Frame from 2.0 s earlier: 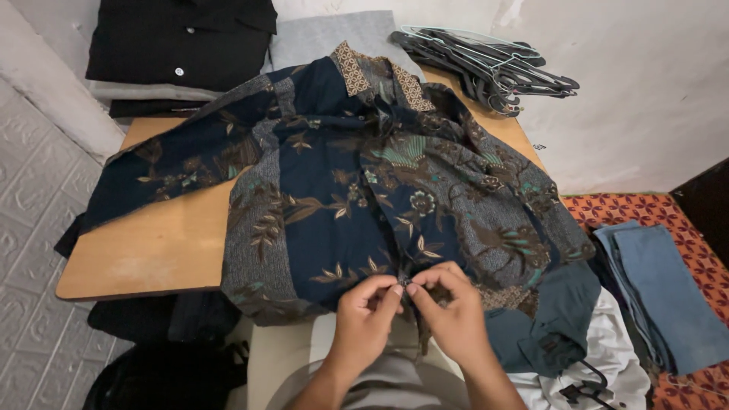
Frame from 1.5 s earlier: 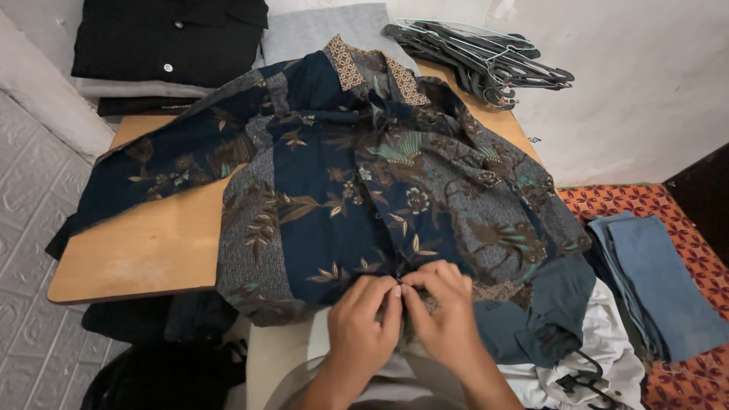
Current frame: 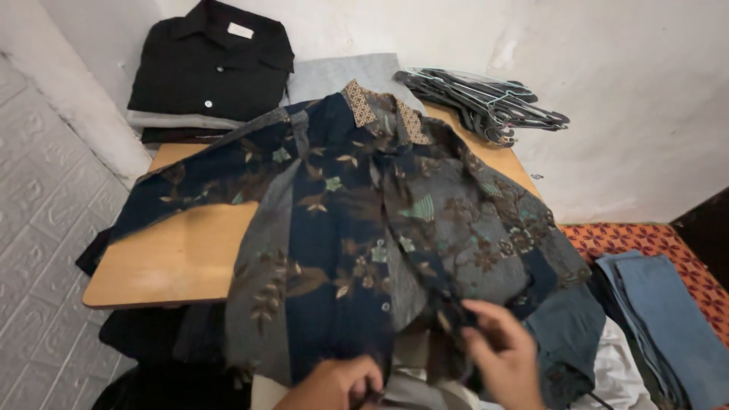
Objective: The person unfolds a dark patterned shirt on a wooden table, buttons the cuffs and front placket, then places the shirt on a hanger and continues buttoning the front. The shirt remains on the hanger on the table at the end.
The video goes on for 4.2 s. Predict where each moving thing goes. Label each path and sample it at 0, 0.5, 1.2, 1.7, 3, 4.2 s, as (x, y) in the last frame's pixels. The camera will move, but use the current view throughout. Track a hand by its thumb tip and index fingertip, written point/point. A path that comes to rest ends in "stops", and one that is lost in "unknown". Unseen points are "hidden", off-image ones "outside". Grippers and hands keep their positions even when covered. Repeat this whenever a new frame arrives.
dark patterned batik shirt: (382, 233) (381, 259) (377, 250) (380, 241) (383, 227) (399, 224)
bunch of black hangers: (481, 105) (481, 105) (481, 105) (481, 105) (477, 90) (474, 87)
light blue wire hanger: (478, 89) (478, 89) (478, 89) (478, 89) (478, 89) (452, 88)
left hand: (370, 407)/(375, 388) (332, 402)/(342, 382) (293, 215)/(306, 198) (322, 172)/(314, 152) (331, 146)/(327, 147) (350, 141)/(339, 133)
right hand: (468, 330)/(467, 311) (526, 343)/(520, 344) (513, 183)/(513, 183) (487, 165)/(479, 145) (502, 112)/(502, 118) (480, 128)/(485, 128)

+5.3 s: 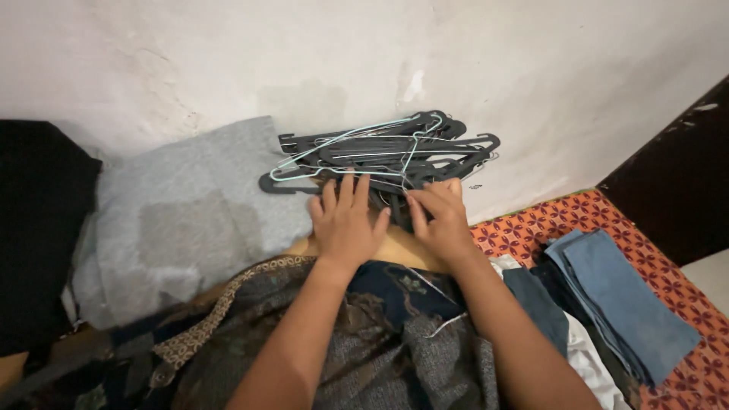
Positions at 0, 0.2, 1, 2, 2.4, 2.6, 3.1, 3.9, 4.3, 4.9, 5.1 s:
dark patterned batik shirt: (359, 364) (359, 364) (359, 364) (359, 364) (359, 364) (359, 364) (359, 364) (359, 364) (359, 364) outside outside
black plastic hanger: hidden hidden (388, 154) (363, 328) (379, 307) (379, 307) (379, 307) (379, 307) (380, 304) (381, 350) (377, 344)
bunch of black hangers: (387, 162) (384, 159) (390, 170) (389, 166) (393, 169) (385, 164) (379, 149) stops
light blue wire hanger: (364, 150) (369, 140) (439, 83) (389, 153) (402, 156) (395, 148) (379, 132) stops
left hand: (386, 214)/(364, 175) (385, 215)/(366, 170) (391, 176)/(384, 161) (352, 387)/(335, 365) (374, 213)/(328, 184) (367, 184)/(316, 167) (342, 166)/(311, 149) (275, 409)/(263, 357) outside outside outside
right hand: (410, 198)/(406, 197) (409, 189)/(405, 188) (475, 158)/(468, 157) (413, 211)/(411, 194) (462, 183)/(491, 176) (473, 166)/(504, 186) (419, 122)/(454, 127) (431, 239)/(411, 233) (406, 366)/(372, 345) (448, 368)/(405, 337) (455, 364)/(418, 338)

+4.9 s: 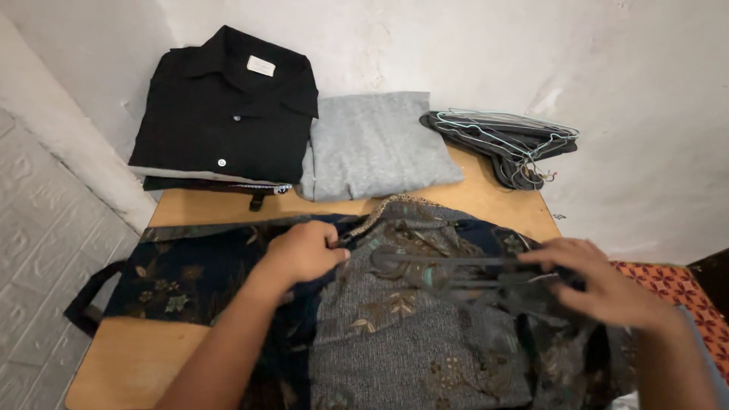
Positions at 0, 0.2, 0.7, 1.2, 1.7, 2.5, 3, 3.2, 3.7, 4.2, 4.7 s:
dark patterned batik shirt: (387, 330) (385, 332) (386, 333) (396, 334) (394, 341) (391, 338) (381, 311) (377, 308) (374, 304) (361, 303) (351, 317)
black plastic hanger: (478, 279) (472, 278) (450, 236) (380, 209) (386, 215) (391, 196) stops
left hand: (347, 252)/(327, 260) (347, 233)/(321, 245) (366, 213)/(351, 231) (377, 245)/(376, 250) (404, 257)/(407, 238) (384, 289)/(379, 253) outside/(282, 409) outside/(263, 387) outside (486, 320)/(455, 271) (380, 227)/(385, 226)
right hand: (550, 285)/(518, 257) (549, 293)/(524, 266) (556, 257)/(544, 243) (450, 220)/(441, 220) (499, 231)/(498, 225) (531, 315)/(527, 296) (523, 399)/outside outside outside outside outside

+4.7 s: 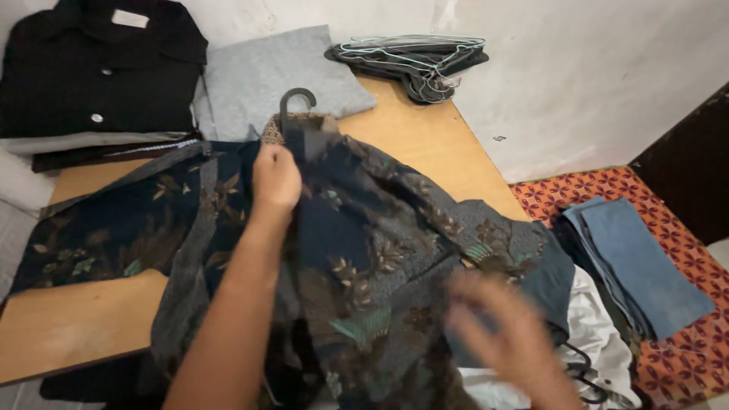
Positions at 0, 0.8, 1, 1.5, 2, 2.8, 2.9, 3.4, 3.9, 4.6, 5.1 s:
dark patterned batik shirt: (313, 273) (316, 254) (311, 246) (306, 245) (312, 232) (312, 230) (313, 230) (311, 230) (312, 234) (320, 236) (321, 231)
left hand: (283, 156)/(292, 157) (300, 159)/(291, 174) (273, 190)/(259, 188) (288, 168)/(291, 172) (294, 137)/(305, 143) (302, 174)/(303, 170) (303, 172)/(303, 170) (304, 181)/(309, 177) (312, 177)/(313, 180) (303, 173)/(306, 175) (305, 169)/(307, 169)
right hand: (455, 324)/(453, 292) (499, 119)/(508, 118) (392, 167)/(386, 160) (326, 153)/(325, 148) (320, 145)/(314, 110) (321, 161)/(308, 154) (321, 159)/(312, 153) (316, 150)/(314, 143) (320, 171)/(315, 169) (333, 166)/(332, 171) (326, 159)/(323, 163)

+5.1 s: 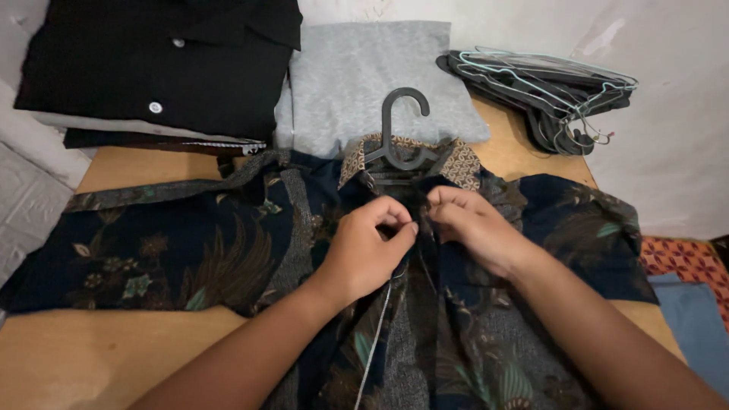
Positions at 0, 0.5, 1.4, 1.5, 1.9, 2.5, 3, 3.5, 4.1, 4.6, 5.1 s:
dark patterned batik shirt: (410, 313) (417, 310) (410, 316) (411, 315) (414, 314) (411, 315) (411, 314) (409, 316) (410, 317) (407, 314) (409, 339)
left hand: (409, 227)/(410, 225) (420, 238)/(414, 219) (405, 232)/(409, 218) (407, 232)/(413, 218) (414, 235)/(418, 221) (414, 231)/(416, 223) (409, 228)/(410, 219) (411, 228)/(405, 220) (405, 226)/(388, 216) (388, 269)/(376, 275) outside/(375, 403)
right hand: (430, 210)/(424, 213) (433, 225)/(436, 214) (433, 224)/(437, 224) (426, 223)/(433, 227) (422, 220)/(426, 227) (430, 214)/(425, 215) (420, 232)/(418, 220) (412, 237)/(411, 222) (422, 237)/(420, 228) (424, 238)/(420, 236) outside

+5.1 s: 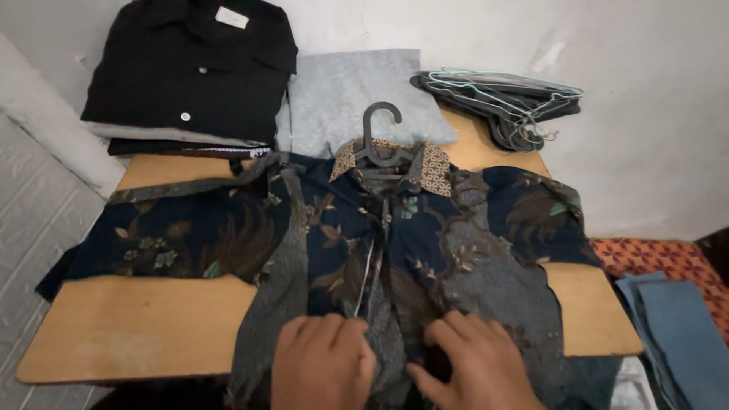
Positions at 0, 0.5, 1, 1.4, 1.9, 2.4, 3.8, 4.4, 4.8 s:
dark patterned batik shirt: (387, 290) (394, 309) (402, 320) (402, 329) (397, 303) stops
left hand: (358, 343)/(359, 336) (326, 362)/(314, 357) outside (418, 387)/(415, 398) (397, 296)/(391, 299) (392, 304)/(401, 296) (397, 301)/(400, 287) stops
right hand: (410, 368)/(432, 353) (462, 337)/(449, 330) (456, 356)/(450, 334) (441, 399)/outside (410, 294)/(406, 302) (415, 301)/(412, 295) (419, 284)/(414, 279) (417, 288)/(408, 281) (408, 299)/(404, 286)

